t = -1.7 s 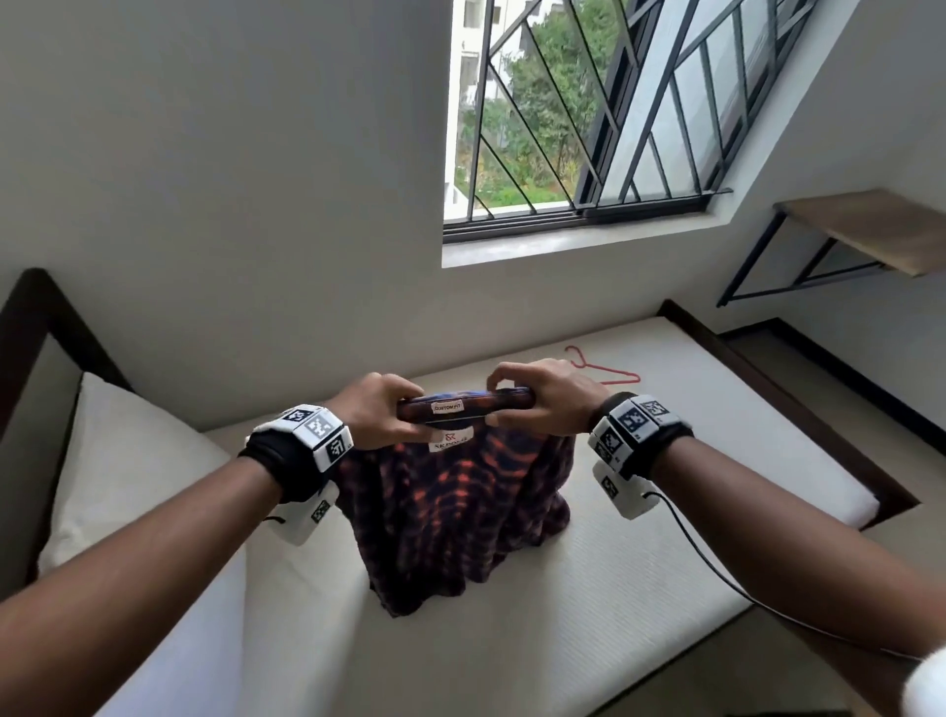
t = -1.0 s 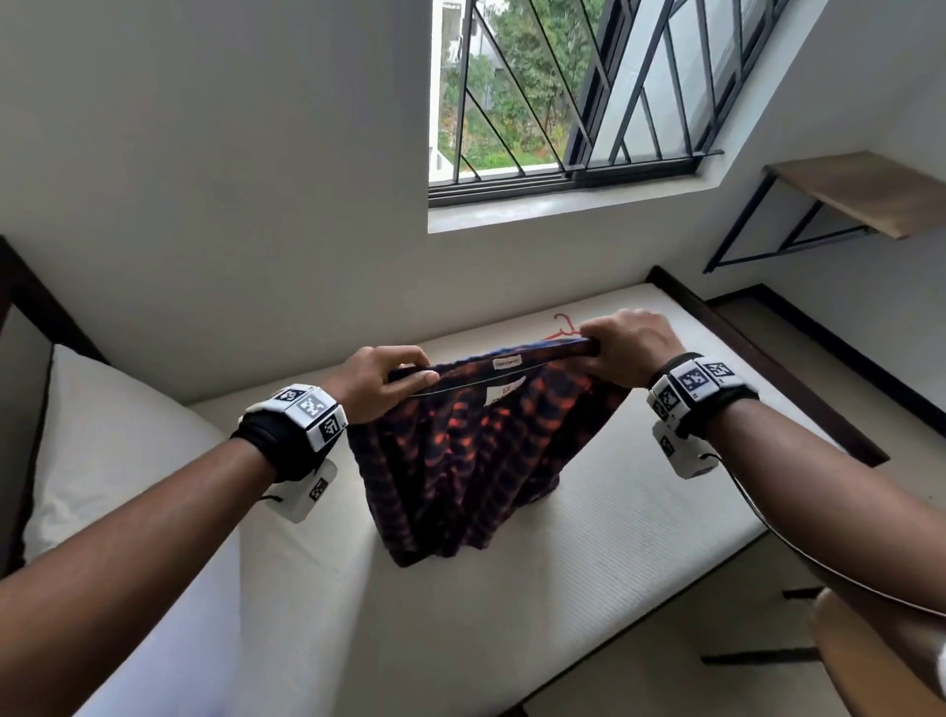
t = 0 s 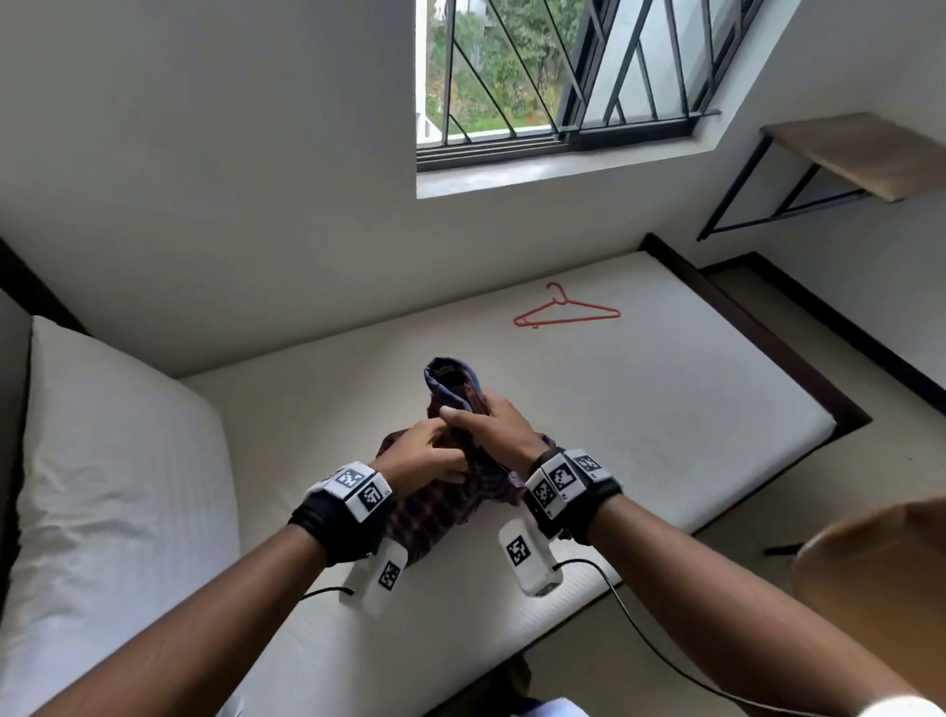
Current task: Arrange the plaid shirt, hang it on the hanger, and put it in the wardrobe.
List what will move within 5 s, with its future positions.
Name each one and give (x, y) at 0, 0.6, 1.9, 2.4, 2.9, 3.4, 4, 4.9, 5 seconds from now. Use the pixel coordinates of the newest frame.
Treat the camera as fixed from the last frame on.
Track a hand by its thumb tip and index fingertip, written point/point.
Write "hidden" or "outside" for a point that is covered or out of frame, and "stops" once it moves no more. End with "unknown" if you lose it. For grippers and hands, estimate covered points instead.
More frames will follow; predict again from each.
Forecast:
navy and orange plaid shirt: (448, 495) (495, 351) (325, 502) (409, 586) (424, 493) (541, 401) (652, 338) (476, 507) (467, 516)
left hand: (468, 459)/(478, 439) (440, 381)/(434, 372) (315, 643)/(282, 626) (430, 669)/(442, 676) (451, 593)/(445, 600) (640, 449)/(632, 475) (875, 299)/(871, 329) (473, 630)/(462, 656) (441, 645)/(423, 672)
right hand: (439, 411)/(444, 409) (501, 227)/(475, 217) (324, 403)/(305, 401) (390, 559)/(395, 557) (354, 473)/(356, 476) (500, 310)/(480, 315) (728, 103)/(699, 101) (370, 475)/(347, 464) (352, 508)/(320, 501)

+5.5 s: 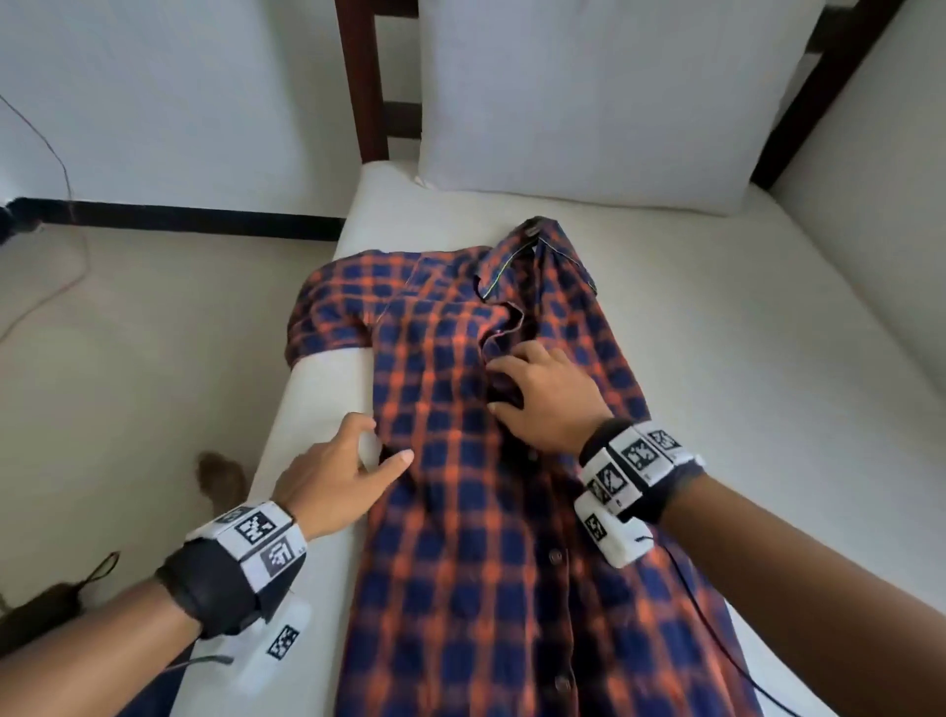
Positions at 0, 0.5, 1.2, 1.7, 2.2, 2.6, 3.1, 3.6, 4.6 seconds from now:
navy and orange plaid shirt: (503, 473) (507, 531) (503, 568) (480, 639) (496, 664) (489, 595) (496, 609) (495, 586) (557, 618)
left hand: (409, 445)/(378, 428) (383, 628)/(399, 607) outside/(357, 654) outside/(359, 632) (320, 716)/(316, 657) outside outside outside/(507, 637) (568, 533)/(591, 517)
right hand: (491, 401)/(491, 359) (514, 661)/(533, 536) (487, 708)/(515, 647) (484, 675)/(434, 664) (477, 604)/(408, 607) outside outside/(596, 685) (646, 647)/(690, 679) (632, 674)/(679, 688)

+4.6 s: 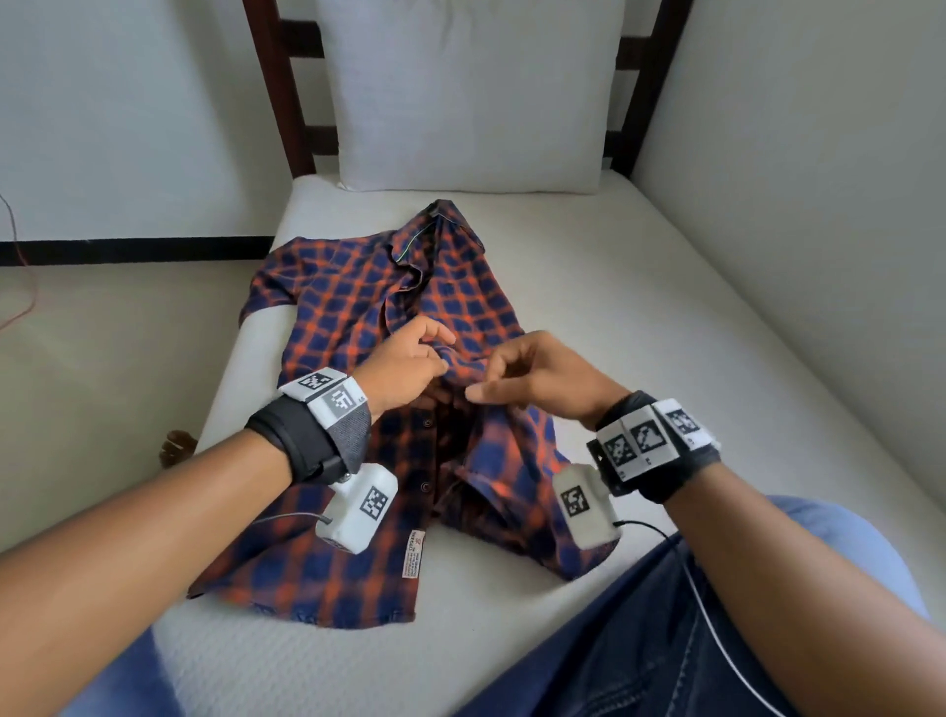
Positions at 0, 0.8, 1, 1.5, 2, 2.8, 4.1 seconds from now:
navy and orange plaid shirt: (429, 399) (413, 412) (402, 410) (408, 391) (372, 403) (402, 385) (441, 357)
left hand: (442, 364)/(453, 347) (383, 227)/(400, 205) (360, 284)/(371, 264) (427, 381)/(427, 403) (345, 345)/(359, 341) (425, 297)/(441, 296) (550, 467)/(531, 370)
right hand: (465, 403)/(493, 404) (499, 405)/(482, 412) (497, 433)/(475, 429) (516, 316)/(521, 294) (415, 411)/(409, 402) (588, 263)/(589, 279) (693, 324)/(646, 311)

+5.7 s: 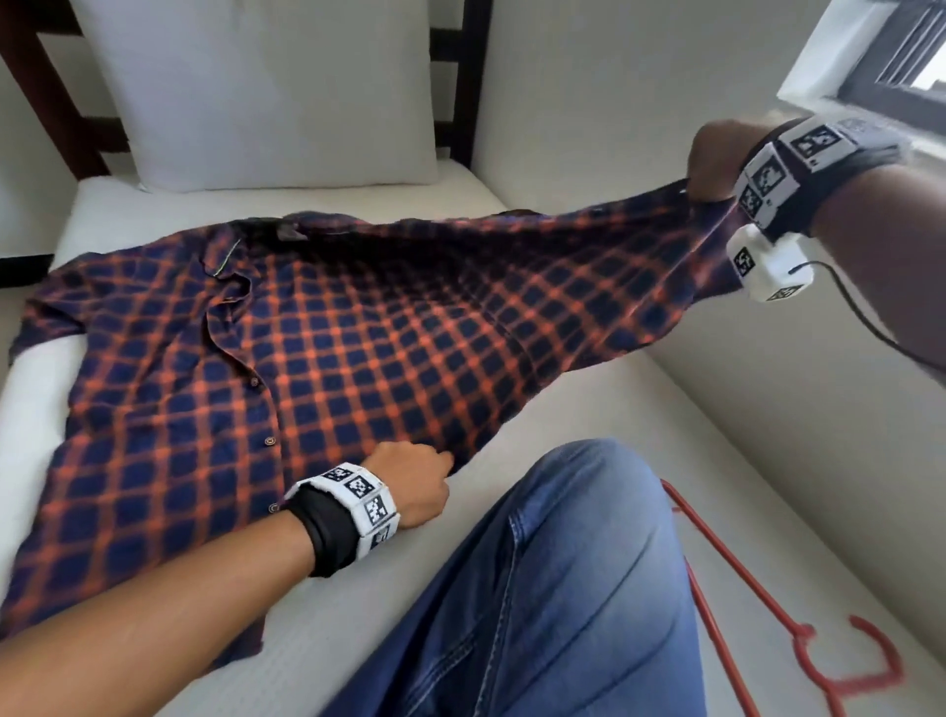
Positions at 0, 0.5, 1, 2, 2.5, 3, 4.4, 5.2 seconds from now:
navy and orange plaid shirt: (318, 370) (330, 371) (345, 357) (305, 383) (325, 371) hidden (261, 399) (266, 431)
left hand: (442, 475)/(435, 471) (439, 430)/(433, 416) (521, 426)/(493, 386) (314, 428)/(332, 457) (359, 299)/(378, 286) unknown
right hand: (685, 199)/(692, 189) (671, 224)/(664, 233) (629, 203)/(630, 204) (386, 418)/(391, 419) (354, 423)/(388, 427) unknown

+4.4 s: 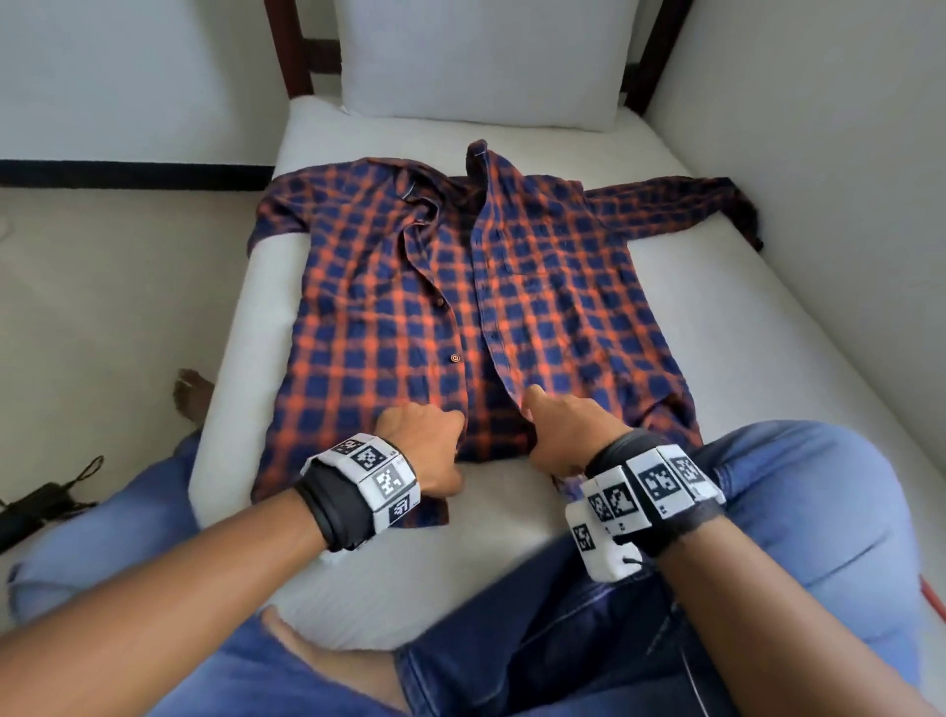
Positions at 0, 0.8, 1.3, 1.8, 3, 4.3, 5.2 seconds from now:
navy and orange plaid shirt: (470, 310) (472, 340) (476, 332) (476, 333) (474, 333) (468, 337) (481, 336)
left hand: (455, 470)/(449, 445) (442, 458)/(432, 461) (461, 432)/(454, 440) (471, 423)/(467, 430) (452, 424)/(459, 423) (461, 459)/(451, 477) (455, 398)/(448, 404)
right hand: (545, 443)/(535, 414) (475, 477)/(488, 472) (484, 449)/(501, 453) (483, 424)/(486, 439) (470, 432)/(468, 436) (473, 411)/(473, 416) (477, 413)/(487, 413)

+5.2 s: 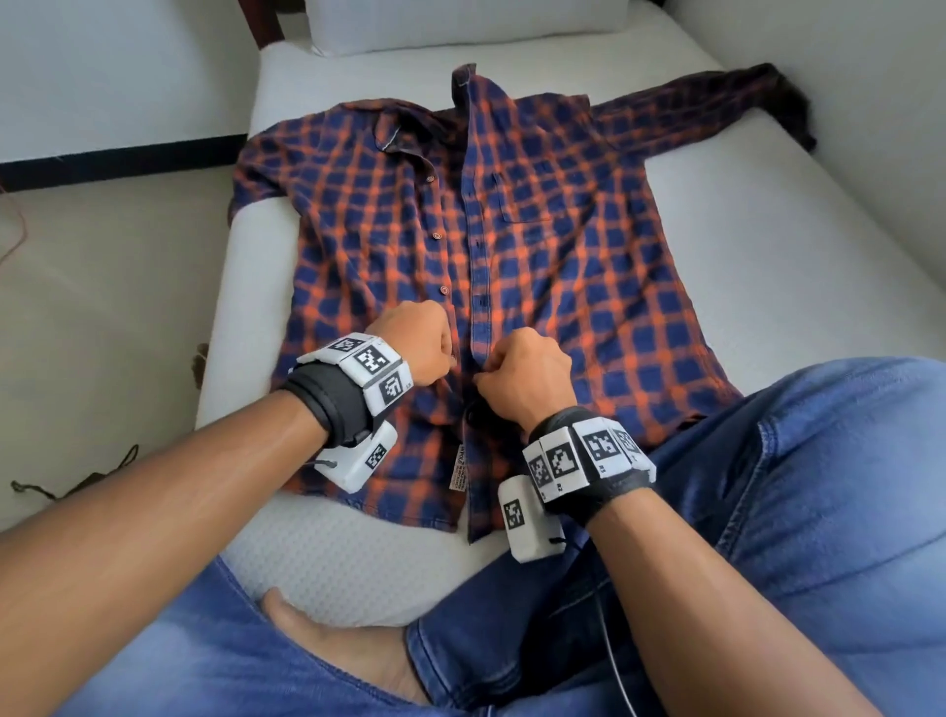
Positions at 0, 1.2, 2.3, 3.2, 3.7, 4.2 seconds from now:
navy and orange plaid shirt: (473, 288) (465, 285) (461, 285) (456, 303) (455, 306) (462, 297)
left hand: (452, 360)/(444, 369) (456, 345)/(458, 348) (456, 341)/(460, 345) (448, 422)/(432, 442) (424, 332)/(416, 346) (434, 351)/(432, 354)
right hand: (477, 375)/(489, 374) (481, 340)/(466, 357) (465, 351)/(464, 362) (451, 373)/(482, 372) (471, 342)/(479, 353) (463, 348)/(459, 349)

